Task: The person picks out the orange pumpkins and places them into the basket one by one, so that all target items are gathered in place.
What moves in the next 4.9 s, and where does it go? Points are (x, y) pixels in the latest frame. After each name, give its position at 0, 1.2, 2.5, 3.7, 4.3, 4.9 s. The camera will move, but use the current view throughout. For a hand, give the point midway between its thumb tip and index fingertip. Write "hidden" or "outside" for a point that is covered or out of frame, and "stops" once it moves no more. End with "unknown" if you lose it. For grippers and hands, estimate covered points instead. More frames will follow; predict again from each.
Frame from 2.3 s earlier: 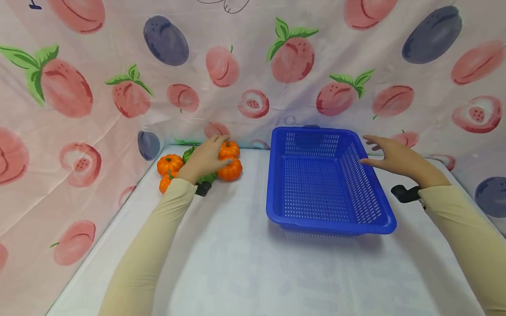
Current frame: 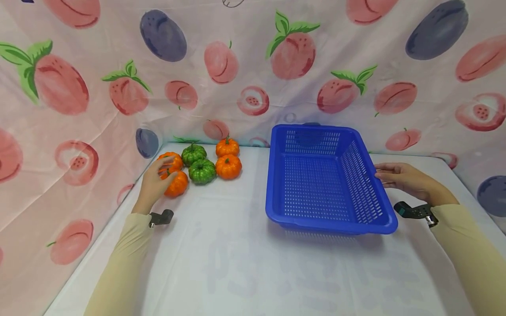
left hand: (178, 165) (175, 166) (171, 168) (170, 178) stops

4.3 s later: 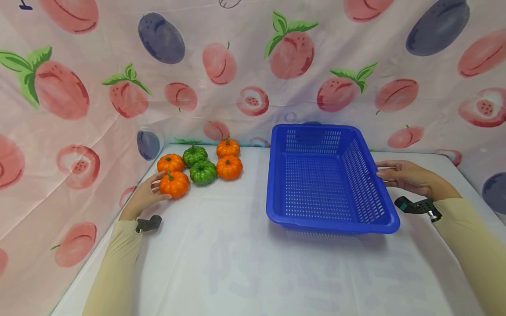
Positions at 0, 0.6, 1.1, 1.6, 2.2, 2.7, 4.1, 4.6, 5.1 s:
small orange pumpkin: (175, 184) (175, 183) (177, 183) (172, 177) (168, 168) (175, 161) (228, 153) (249, 148) (260, 146)
left hand: (171, 183) (173, 182) (174, 181) (169, 177) (164, 167) (173, 160) (225, 151) (245, 146) (257, 142)

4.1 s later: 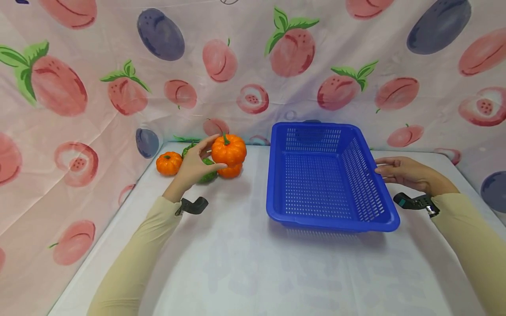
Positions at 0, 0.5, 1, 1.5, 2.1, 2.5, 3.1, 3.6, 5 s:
small orange pumpkin: (229, 151) (249, 146) (261, 144) (285, 147) (309, 151) (323, 152) (340, 164) (345, 180) (344, 204)
left hand: (225, 149) (246, 144) (257, 141) (281, 143) (306, 148) (320, 149) (336, 160) (344, 176) (346, 200)

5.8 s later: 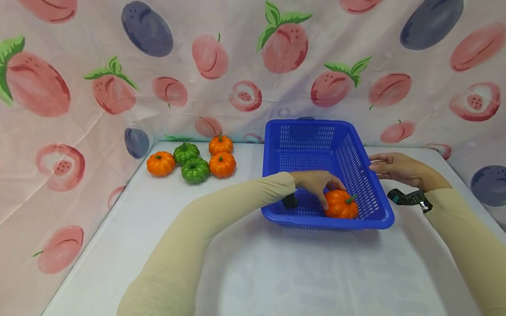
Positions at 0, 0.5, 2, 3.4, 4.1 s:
left hand: (339, 201) (337, 202) (325, 187) (280, 147) (249, 139)

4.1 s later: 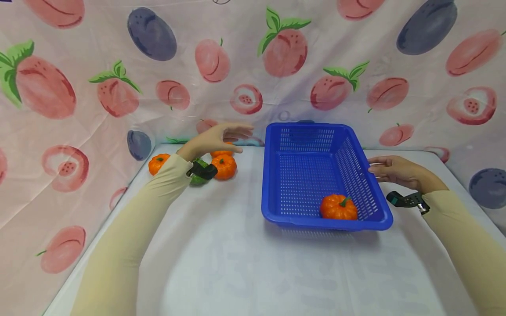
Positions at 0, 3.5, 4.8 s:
left hand: (250, 140) (230, 162) (231, 164)

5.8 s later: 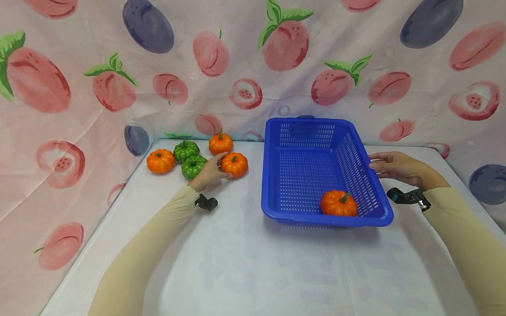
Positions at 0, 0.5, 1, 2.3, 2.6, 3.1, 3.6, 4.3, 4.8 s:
small orange pumpkin: (234, 165) (234, 165) (234, 165) (235, 158) (235, 154) (232, 146) (231, 137) (242, 126) (258, 119)
left hand: (232, 163) (232, 164) (231, 164) (232, 158) (232, 154) (229, 146) (229, 136) (240, 124) (255, 117)

